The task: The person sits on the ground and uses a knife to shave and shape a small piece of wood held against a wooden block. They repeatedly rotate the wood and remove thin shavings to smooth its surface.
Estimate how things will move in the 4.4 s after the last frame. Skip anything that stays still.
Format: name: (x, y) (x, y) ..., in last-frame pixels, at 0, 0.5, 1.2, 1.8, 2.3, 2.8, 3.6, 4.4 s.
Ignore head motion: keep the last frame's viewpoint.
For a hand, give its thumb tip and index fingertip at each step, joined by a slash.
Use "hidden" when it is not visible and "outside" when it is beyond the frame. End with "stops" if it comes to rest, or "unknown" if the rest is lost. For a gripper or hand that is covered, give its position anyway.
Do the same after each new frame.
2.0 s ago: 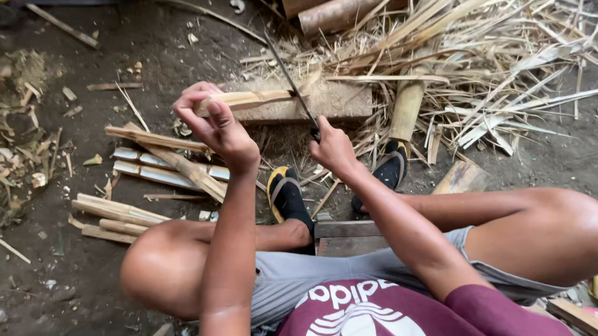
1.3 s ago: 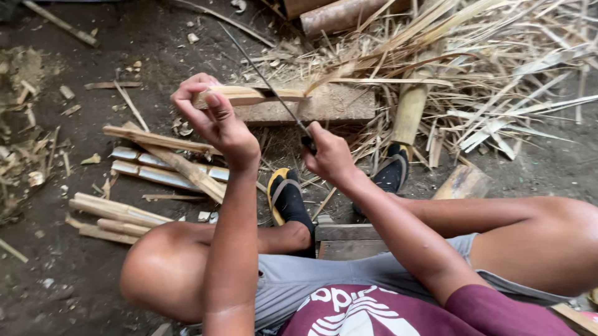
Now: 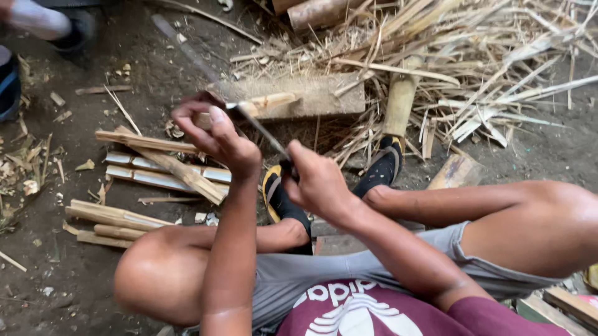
long-bladed knife: (234, 105) (275, 107) (268, 96) (253, 115) (314, 112) (316, 115) (319, 120) (277, 112)
split bamboo stick: (250, 107) (233, 108) (245, 101) (245, 107) (245, 103) (246, 112) (274, 117) (241, 104)
left hand: (217, 109)/(210, 104) (188, 110)/(186, 107) (193, 94)/(197, 101) (187, 91)/(194, 97) (196, 96)/(195, 101) (188, 102)/(193, 108) (279, 107)/(282, 97) (192, 86)/(205, 85)
right hand: (291, 165)/(296, 152) (304, 148)/(309, 140) (299, 158)/(306, 149) (297, 158)/(301, 147) (319, 148)/(324, 139) (324, 151)/(330, 141) (326, 159)/(334, 151) (301, 156)/(304, 145)

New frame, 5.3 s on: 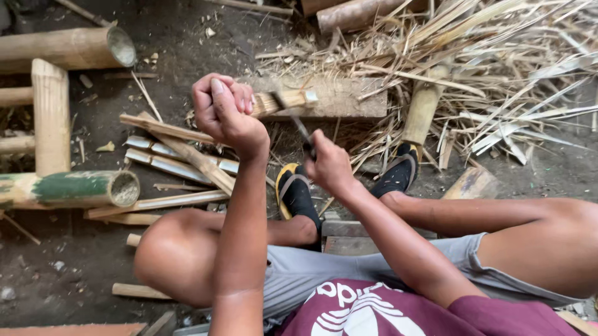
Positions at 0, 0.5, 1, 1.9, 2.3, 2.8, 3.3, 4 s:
long-bladed knife: (291, 114) (302, 100) (300, 99) (325, 115) (268, 95) (293, 93) (303, 95) (316, 109)
split bamboo stick: (262, 104) (257, 104) (252, 106) (253, 106) (265, 113) (255, 111) (250, 109) (250, 108)
left hand: (211, 84)/(226, 89) (199, 87)/(215, 94) (197, 82)/(213, 89) (195, 84)/(215, 90) (239, 100)/(243, 111) (225, 100)/(231, 111) (212, 92)/(222, 103) (219, 92)/(230, 103)
right hand: (311, 150)/(317, 139) (314, 152)/(321, 141) (314, 146)/(321, 133) (339, 155)/(345, 145) (312, 160)/(320, 150) (308, 155)/(317, 142) (320, 145)/(325, 132) (317, 144)/(325, 133)

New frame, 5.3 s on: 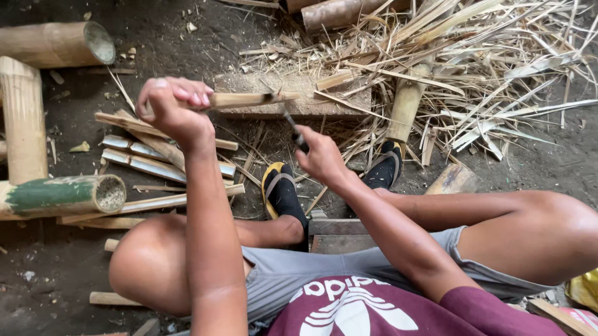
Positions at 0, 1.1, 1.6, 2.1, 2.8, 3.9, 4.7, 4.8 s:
long-bladed knife: (283, 110) (296, 97) (305, 104) (298, 113) (312, 114) (271, 79) (303, 96) (271, 84)
split bamboo stick: (224, 100) (233, 103) (234, 105) (222, 101) (239, 90) (240, 78) (249, 85) (241, 83)
left hand: (173, 86)/(188, 104) (194, 83)/(208, 100) (192, 84)/(205, 101) (175, 81)/(194, 96) (204, 74)/(211, 66) (244, 62)/(232, 67) (225, 62)/(214, 62) (231, 67)/(213, 64)
right hand: (301, 154)/(298, 129) (308, 143)/(306, 118) (318, 142)/(318, 122) (312, 148)/(310, 124) (327, 159)/(325, 137) (305, 150)/(300, 121) (323, 144)/(320, 124) (307, 154)/(301, 127)

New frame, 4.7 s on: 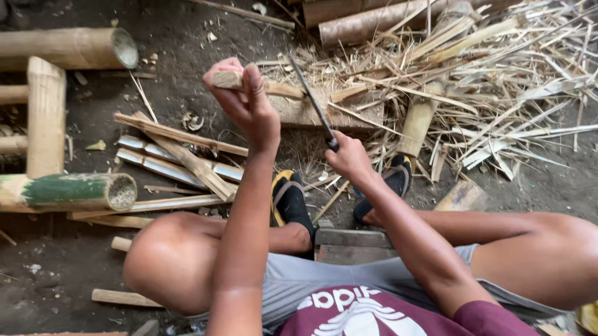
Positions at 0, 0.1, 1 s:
long-bladed knife: (313, 101) (283, 87) (278, 90)
left hand: (243, 64)/(232, 62) (248, 68)/(231, 65) (235, 69)/(223, 71)
right hand: (330, 149)/(328, 129) (314, 158)/(310, 131) (310, 153)/(308, 127)

